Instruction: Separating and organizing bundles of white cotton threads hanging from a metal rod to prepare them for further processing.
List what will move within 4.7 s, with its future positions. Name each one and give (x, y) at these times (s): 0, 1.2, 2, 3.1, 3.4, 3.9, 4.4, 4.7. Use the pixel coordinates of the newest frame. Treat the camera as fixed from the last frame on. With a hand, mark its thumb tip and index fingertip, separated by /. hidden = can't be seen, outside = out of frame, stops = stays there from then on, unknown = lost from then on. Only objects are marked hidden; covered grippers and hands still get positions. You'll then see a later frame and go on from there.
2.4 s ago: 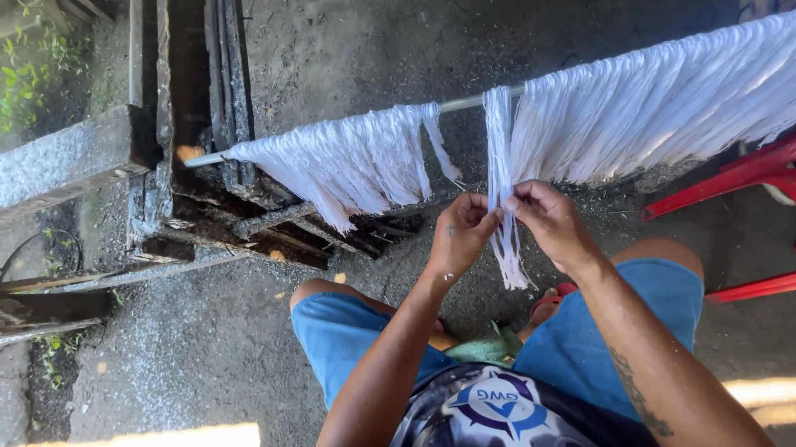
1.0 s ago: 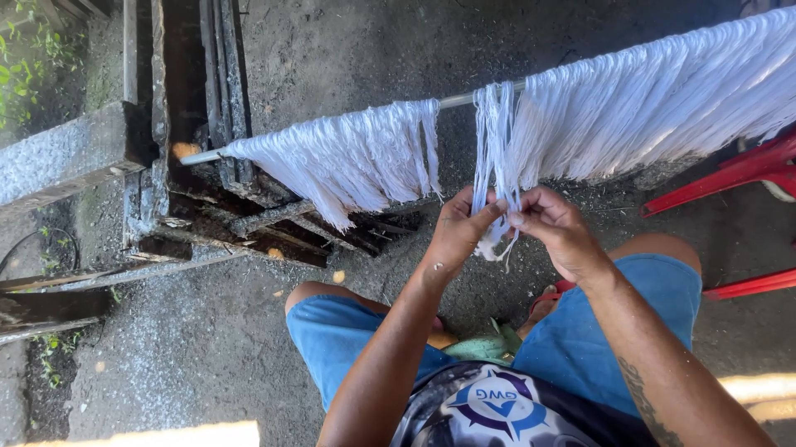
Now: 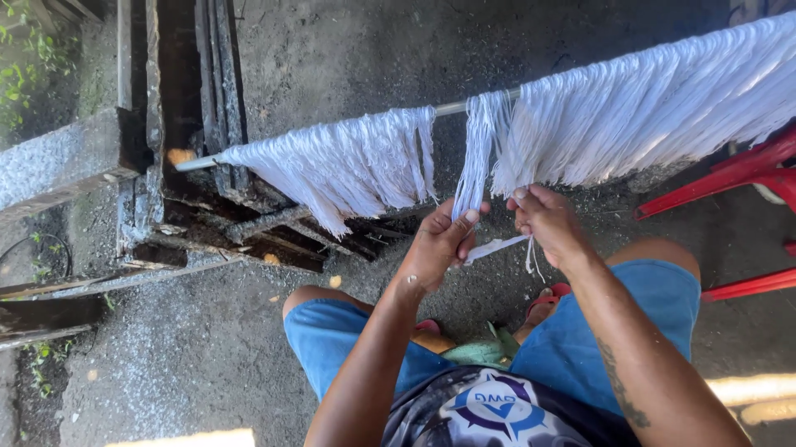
bundle of white cotton threads: (476, 171) (486, 174) (462, 175) (478, 185) (445, 176) (459, 180) (457, 173) (456, 174)
left hand: (475, 211)/(486, 212) (492, 212)/(491, 224) (460, 225)/(468, 229) (499, 208)/(500, 224) (452, 205)/(465, 204) (470, 228)/(476, 230) (456, 196)/(458, 202) (421, 197)/(428, 194)
right hand: (521, 190)/(508, 206) (491, 204)/(490, 197) (518, 207)/(506, 212) (498, 187)/(488, 185) (523, 189)/(514, 194) (477, 191)/(470, 192) (484, 191)/(478, 195) (494, 187)/(488, 189)

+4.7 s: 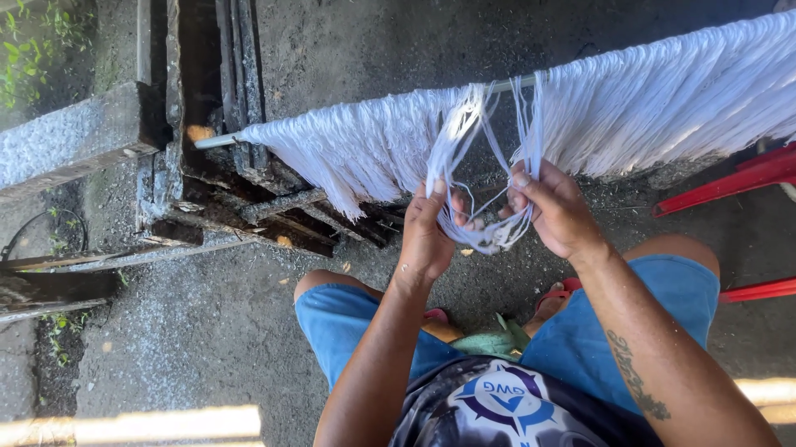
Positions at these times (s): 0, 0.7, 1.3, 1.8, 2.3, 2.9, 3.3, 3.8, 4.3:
bundle of white cotton threads: (479, 161) (475, 176) (484, 170) (480, 167) (489, 161) (508, 152) (491, 163) (498, 166) (512, 153)
left hand: (442, 184)/(448, 182) (486, 242)/(482, 245) (435, 209)/(439, 211) (471, 224)/(468, 227) (476, 239)/(470, 244) (436, 216)/(441, 216) (459, 224)/(467, 231) (468, 222)/(470, 224) (447, 229)/(452, 232)
right hand: (518, 177)/(511, 178) (495, 204)/(489, 200) (520, 194)/(512, 192) (469, 207)/(471, 208) (493, 201)/(485, 198) (516, 186)/(506, 189) (474, 207)/(472, 202) (479, 211)/(477, 201) (507, 197)/(513, 190)

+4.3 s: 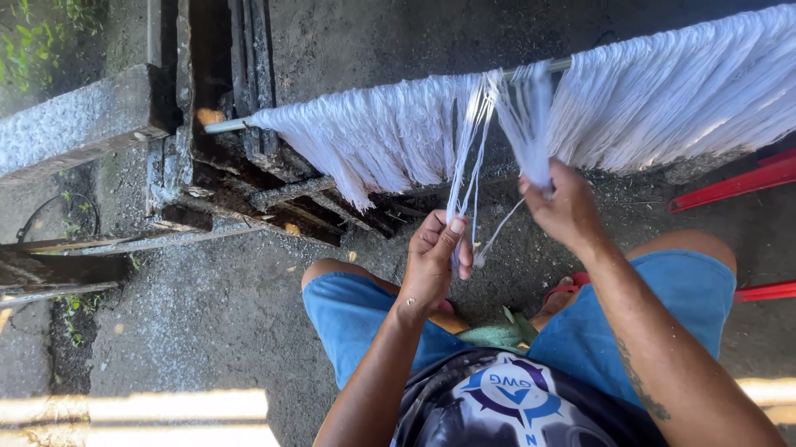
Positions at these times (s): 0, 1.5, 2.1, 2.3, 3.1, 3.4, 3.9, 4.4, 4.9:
bundle of white cotton threads: (527, 143) (537, 152) (501, 154) (511, 155) (547, 150) (595, 132) hidden hidden hidden
bundle of white cotton threads: hidden hidden hidden hidden (460, 124) (460, 124) (470, 128) (472, 142) (474, 164)
left hand: (459, 220)/(463, 223) (475, 231)/(470, 237) (490, 231)/(483, 221) (461, 218)/(464, 219) (500, 270)/(498, 267) (468, 236)/(467, 237) (474, 213)/(469, 203) (449, 171)/(457, 173) (491, 203)/(491, 208)
right hand: (521, 189)/(527, 181) (538, 190)/(531, 198) (484, 205)/(485, 203) (498, 201)/(497, 197) (559, 210)/(551, 214) (596, 220)/(608, 210) (474, 135)/(474, 134) (516, 154)/(513, 160) (497, 222)/(500, 219)

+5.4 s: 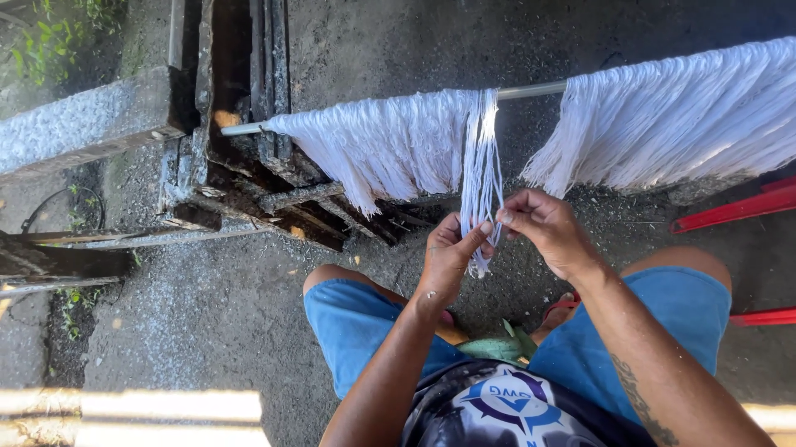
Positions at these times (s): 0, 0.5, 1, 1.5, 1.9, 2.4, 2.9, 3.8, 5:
bundle of white cotton threads: (480, 178) (471, 182) (477, 183) (472, 181) (481, 179) (478, 177) (484, 173) (485, 174) (492, 163)
left hand: (492, 224)/(483, 231) (469, 234)/(474, 238) (473, 236)/(472, 241) (468, 248)/(471, 256) (490, 248)/(485, 248) (458, 238)/(462, 243) (499, 256)/(488, 255) (476, 227)/(474, 229) (453, 236)/(461, 242)
right hand: (502, 215)/(504, 213) (532, 187)/(518, 186) (493, 220)/(491, 216) (534, 196)/(530, 196) (473, 222)/(475, 222) (506, 217)/(499, 220) (471, 221)/(472, 225) (483, 218)/(479, 214) (529, 191)/(529, 203)

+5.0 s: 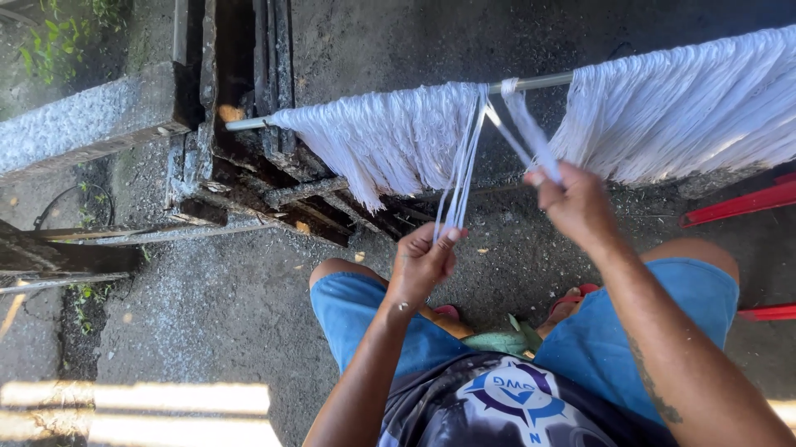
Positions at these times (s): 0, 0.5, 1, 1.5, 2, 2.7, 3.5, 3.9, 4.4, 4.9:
bundle of white cotton threads: (498, 155) (498, 167) (521, 151) (524, 158) (538, 173) hidden hidden hidden hidden hidden
bundle of white cotton threads: hidden hidden hidden hidden (453, 136) (462, 127) (517, 121) (504, 120) (525, 150) (529, 169)
left hand: (457, 229)/(466, 235) (473, 221)/(475, 222) (450, 229)/(451, 227) (457, 233)/(464, 235) (512, 303)/(514, 306) (454, 104)/(464, 82) (450, 110)/(455, 86) (459, 107)/(450, 87) (472, 115)/(468, 77) (487, 165)/(490, 137)
right hand: (534, 183)/(534, 195) (488, 208)/(491, 209) (524, 185)/(530, 207) (515, 200)/(517, 207) (557, 221)/(540, 227) (465, 113)/(465, 112) (542, 92)/(544, 95) (498, 102)/(508, 102) (510, 181)/(503, 183) (517, 235)/(513, 241)

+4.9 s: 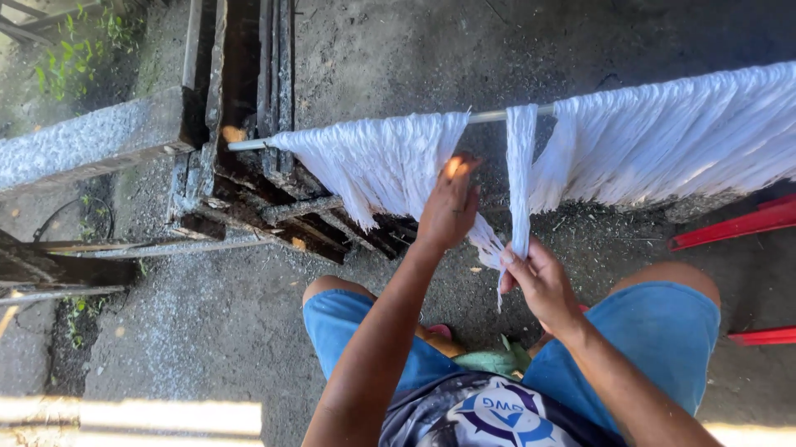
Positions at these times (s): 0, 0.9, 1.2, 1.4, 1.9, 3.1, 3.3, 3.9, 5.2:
bundle of white cotton threads: (517, 192) (506, 181) (500, 191) (499, 189) (502, 189) (496, 189) (480, 196) (501, 192) (488, 182)
left hand: (477, 188)/(479, 162) (495, 190)/(497, 188) (491, 200)/(498, 190) (505, 209)/(508, 204) (484, 207)/(492, 208) (509, 213)/(505, 219) (487, 221)/(484, 226) (523, 224)/(522, 221) (492, 223)/(488, 244)
right hand: (504, 256)/(501, 261) (540, 189)/(537, 191) (534, 205)/(527, 220) (527, 207)/(521, 220) (550, 222)/(542, 229) (548, 204)/(543, 211) (564, 209)/(555, 211) (517, 303)/(514, 295) (477, 200)/(473, 199)

